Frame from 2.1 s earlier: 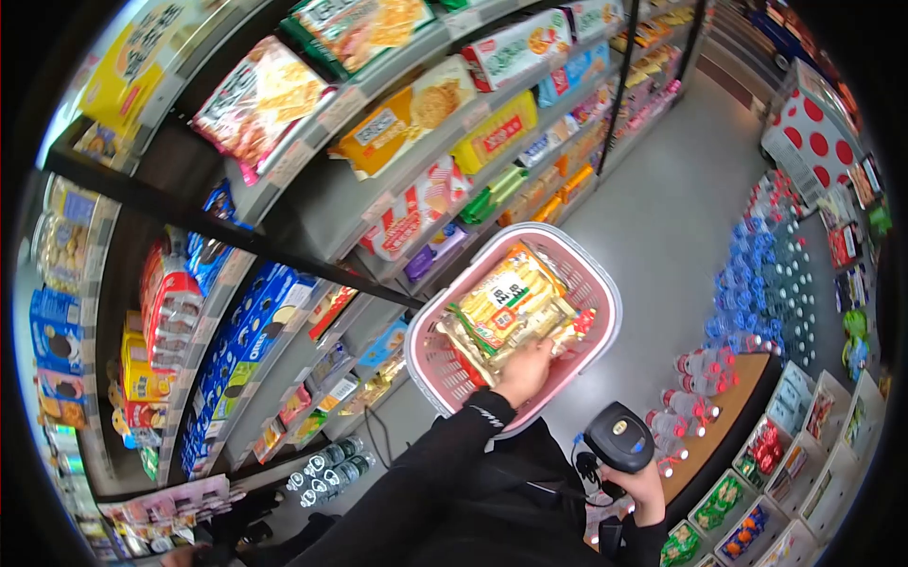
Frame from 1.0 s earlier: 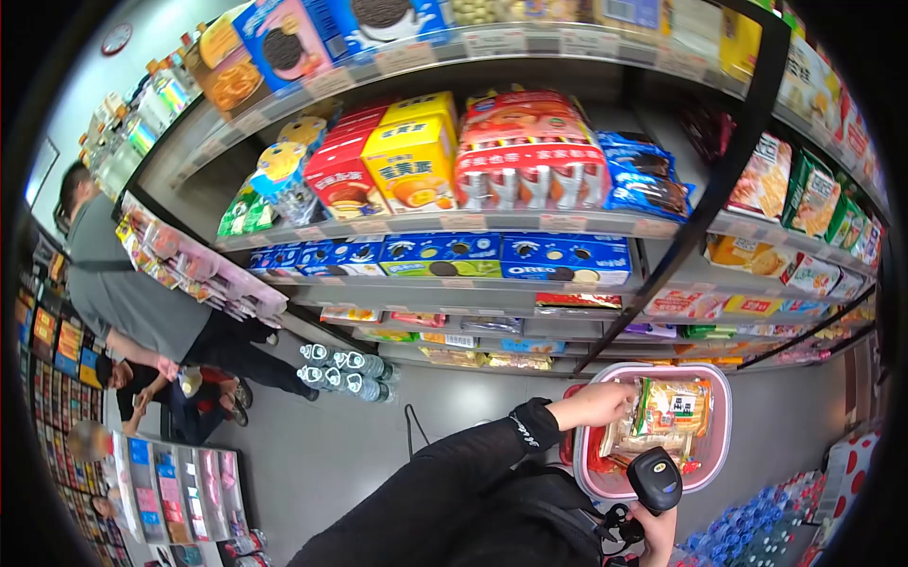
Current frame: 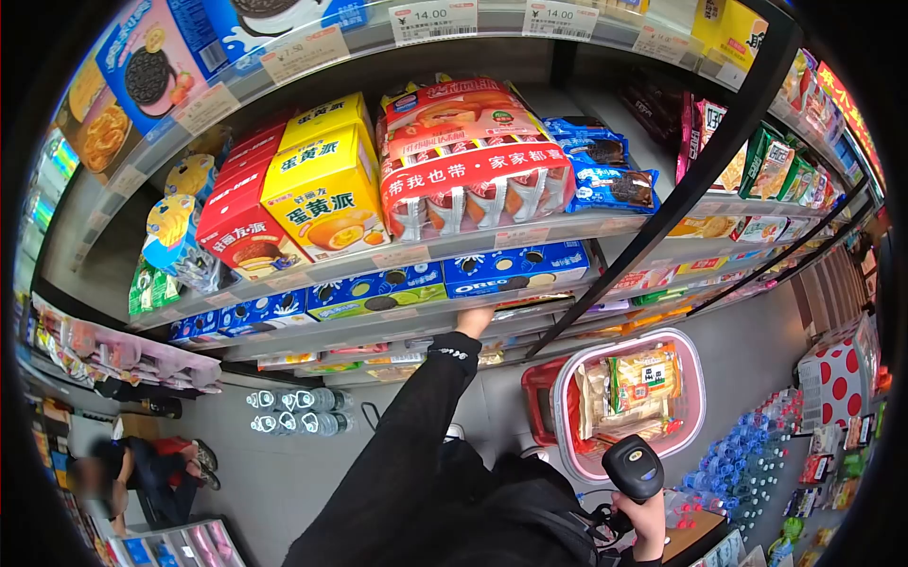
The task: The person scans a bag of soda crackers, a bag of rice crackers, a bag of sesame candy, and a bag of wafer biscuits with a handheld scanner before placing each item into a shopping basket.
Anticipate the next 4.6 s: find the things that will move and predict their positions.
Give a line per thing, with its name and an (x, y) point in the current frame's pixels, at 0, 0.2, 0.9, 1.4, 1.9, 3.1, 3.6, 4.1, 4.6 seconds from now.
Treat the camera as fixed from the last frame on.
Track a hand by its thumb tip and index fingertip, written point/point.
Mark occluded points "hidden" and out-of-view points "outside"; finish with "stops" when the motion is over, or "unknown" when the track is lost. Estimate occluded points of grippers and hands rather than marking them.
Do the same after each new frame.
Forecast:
black handheld barcode scanner: (633, 469) (640, 464) (610, 440) (577, 433) (511, 435) (587, 494) (613, 494) (660, 482) (698, 475)
red-edged bag of round rice crackers: (528, 302) (528, 302) (504, 317) (464, 361) (434, 422) (492, 396) (568, 375) (626, 374) (653, 410)
left hand: (493, 295)/(490, 287) (493, 303)/(491, 293) (466, 306)/(469, 301) (428, 365)/(431, 361) (401, 431)/(410, 412) (492, 389)/(538, 410) (594, 377)/(632, 390) (646, 386)/(674, 393) (653, 400)/(652, 392)
right hand: (613, 497)/(624, 478) (620, 491)/(631, 472) (593, 471)/(608, 439) (561, 469)/(572, 436) (508, 475)/(504, 437) (565, 525)/(592, 481) (602, 523)/(607, 499) (652, 512)/(651, 491) (690, 501)/(693, 473)

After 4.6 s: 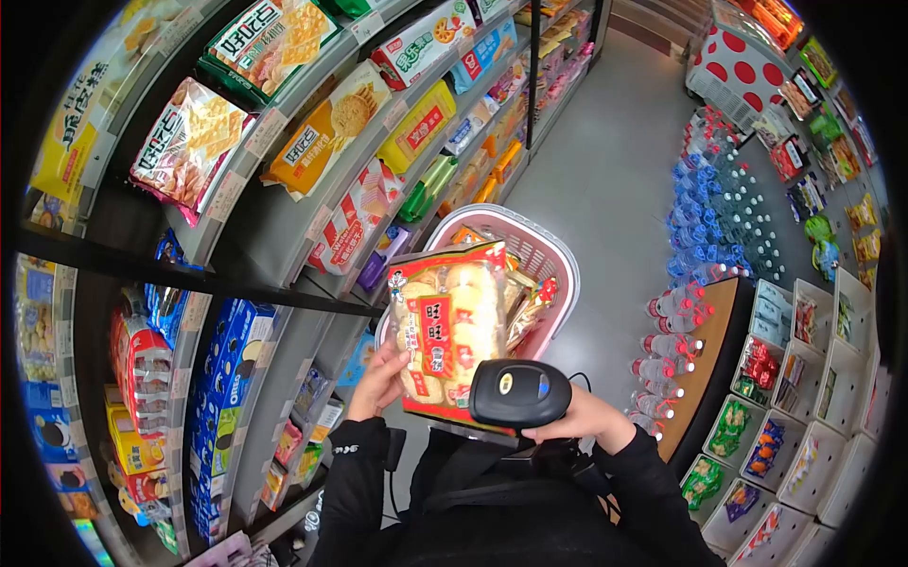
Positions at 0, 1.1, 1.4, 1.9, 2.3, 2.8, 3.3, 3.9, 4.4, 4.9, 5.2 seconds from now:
black handheld barcode scanner: (519, 395) (602, 364) (586, 365) (542, 379) (442, 434) (358, 505) (353, 510) (375, 514) (362, 502) (332, 471) (355, 464)
red-edged bag of round rice crackers: (448, 337) (523, 316) (528, 312) (523, 317) stops
left hand: (407, 349)/(417, 331) (509, 345)/(502, 315) (506, 341)/(502, 313) (494, 368)/(471, 325) (400, 428)/(396, 400) (330, 496)/(326, 479) (321, 518)/(315, 505) (348, 551)/(340, 539) (331, 521)/(326, 510) (312, 447)/(308, 437) (306, 412)/(302, 408)
right hand: (526, 436)/(510, 396) (593, 399)/(593, 380) (579, 404)/(578, 384) (537, 418)/(538, 389) (442, 468)/(445, 442) (368, 531)/(363, 506) (375, 538)/(364, 518) (400, 539)/(388, 516) (383, 527)/(378, 504) (340, 495)/(342, 477) (360, 490)/(366, 472)

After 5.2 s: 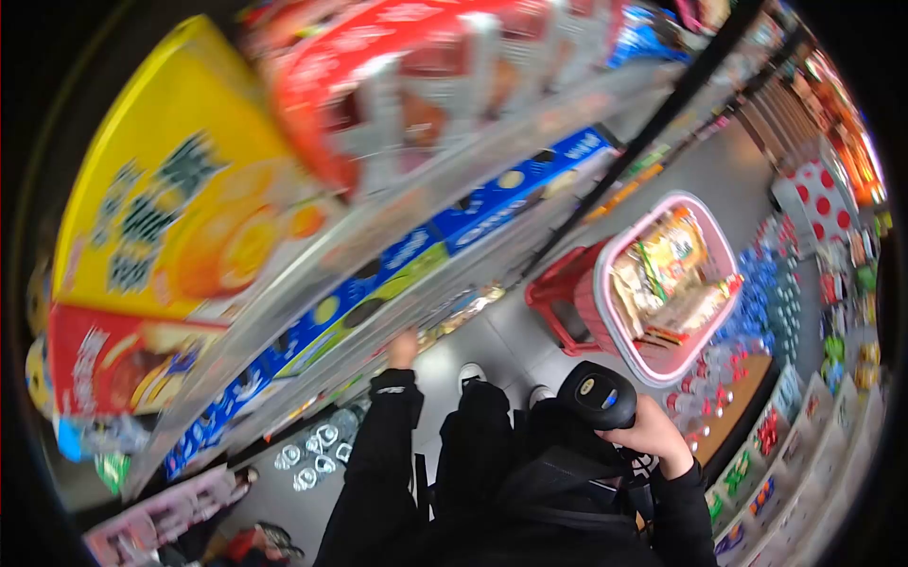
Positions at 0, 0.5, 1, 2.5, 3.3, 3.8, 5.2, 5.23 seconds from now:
black handheld barcode scanner: (596, 397) (625, 407) (631, 410) (694, 409) (737, 413) (759, 417) (746, 451) (743, 455)
clear and blue bag of sesame candy: hidden hidden hidden (479, 371) (645, 406) (697, 392) (685, 422) (685, 423)
left hand: (415, 320)/(405, 313) (393, 312)/(393, 309) (389, 312)/(396, 305) (450, 413)/(445, 403) (620, 489)/(597, 447) (676, 471)/(654, 410) (692, 413)/(709, 392) (692, 413)/(710, 390)
right hand: (602, 433)/(604, 410) (625, 442)/(629, 416) (630, 449)/(634, 421) (693, 445)/(691, 419) (728, 449)/(725, 417) (752, 452)/(752, 416) (745, 475)/(745, 447) (743, 477)/(744, 450)

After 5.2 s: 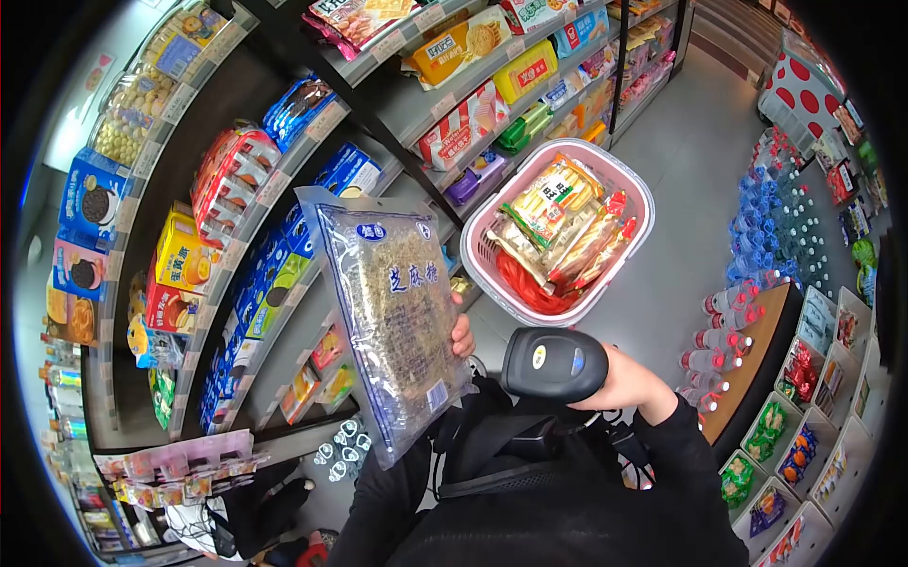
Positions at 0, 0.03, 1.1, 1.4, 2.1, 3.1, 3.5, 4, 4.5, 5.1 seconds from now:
black handheld barcode scanner: (553, 367) (550, 372) (558, 377) (571, 375) (585, 259) (614, 302) (576, 311) (473, 367) (332, 425) (313, 435)
clear and blue bag of sesame candy: (393, 319) (393, 320) (409, 303) (478, 300) (519, 207) (552, 207) (551, 214) stops
left hand: (403, 313)/(461, 301) (401, 312)/(461, 298) (420, 307)/(467, 282) (442, 298)/(463, 294) (479, 187)/(476, 183) (493, 211)/(488, 189) (438, 325)/(442, 315) (377, 419)/(378, 409) (332, 451)/(331, 443) (319, 437)/(320, 431)
right hand: (567, 402)/(554, 362) (565, 405)/(551, 366) (573, 417)/(554, 376) (580, 417)/(560, 361) (577, 287)/(583, 263) (594, 334)/(608, 306) (570, 352)/(573, 326) (487, 403)/(479, 383) (346, 450)/(335, 431) (322, 460)/(316, 439)

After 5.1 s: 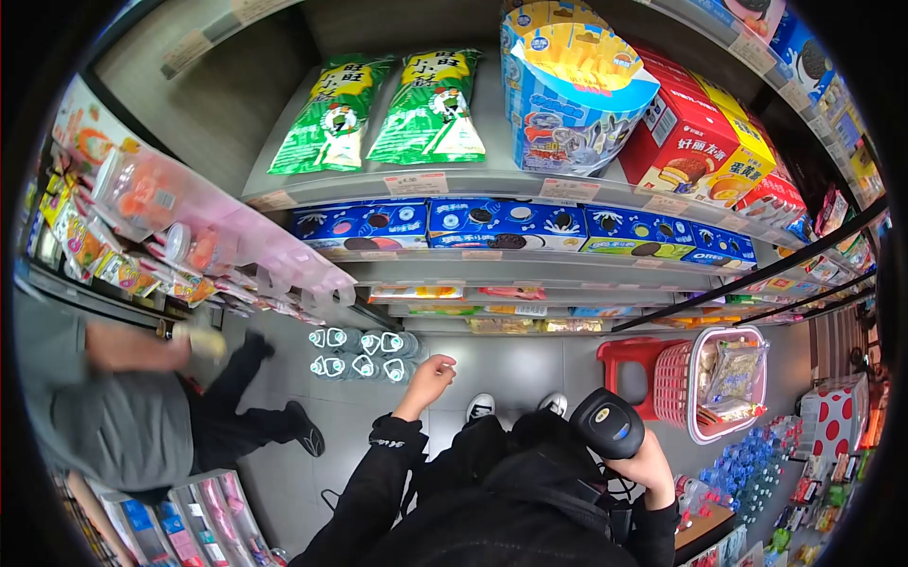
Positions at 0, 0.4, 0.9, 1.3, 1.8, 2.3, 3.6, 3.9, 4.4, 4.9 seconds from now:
black handheld barcode scanner: (607, 425) (641, 391) (674, 362) (677, 368) (672, 369) (671, 378) (598, 458) (595, 466) (643, 471) (745, 420)
small pink-red cracker packet: (512, 292) hidden hidden hidden (507, 302) (524, 320) (508, 398) (511, 398) (549, 383) (679, 377)
left hand: (450, 370)/(453, 363) (480, 331)/(482, 324) (502, 293)/(497, 286) (501, 280)/(497, 276) (501, 276)/(497, 272) (508, 318)/(508, 310) (523, 376)/(543, 367) (547, 392)/(550, 379) (568, 355)/(577, 371) (689, 349)/(685, 351)
right hand: (607, 459)/(608, 432) (642, 424)/(642, 399) (675, 391)/(674, 364) (675, 393)/(676, 366) (671, 394)/(672, 371) (671, 408)/(671, 381) (602, 493)/(606, 457) (599, 499)/(603, 463) (646, 498)/(650, 456) (742, 445)/(745, 414)

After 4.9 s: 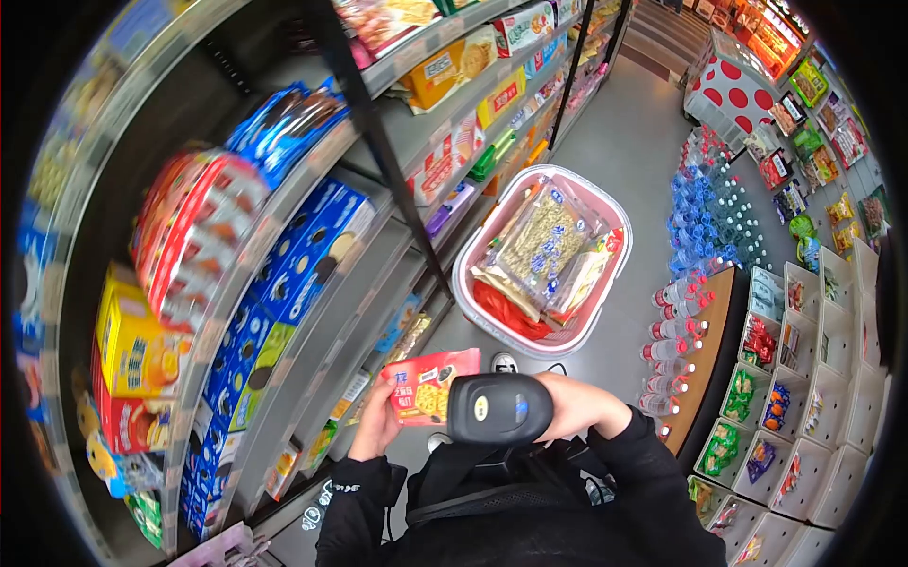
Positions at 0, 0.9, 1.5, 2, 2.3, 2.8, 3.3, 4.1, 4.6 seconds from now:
black handheld barcode scanner: (498, 410) (627, 271) (613, 280) (593, 280) (555, 308) (375, 453) (332, 503) (355, 515) (343, 521)
small pink-red cracker packet: (428, 388) (513, 300) (506, 301) (493, 303) (493, 303) hidden hidden hidden hidden
left hand: (390, 376)/(402, 367) (519, 296)/(523, 289) (514, 308)/(515, 299) (505, 332)/(507, 316) (444, 401)/(437, 387) (327, 500)/(318, 483) (286, 488)/(291, 484) (282, 471)/(288, 473) (284, 485)/(288, 480)
right hand: (525, 440)/(493, 401) (634, 300)/(620, 263) (622, 312)/(607, 280) (604, 318)/(589, 290) (566, 352)/(553, 330) (403, 484)/(387, 466) (352, 529)/(339, 508) (368, 540)/(360, 520) (358, 546)/(347, 523)

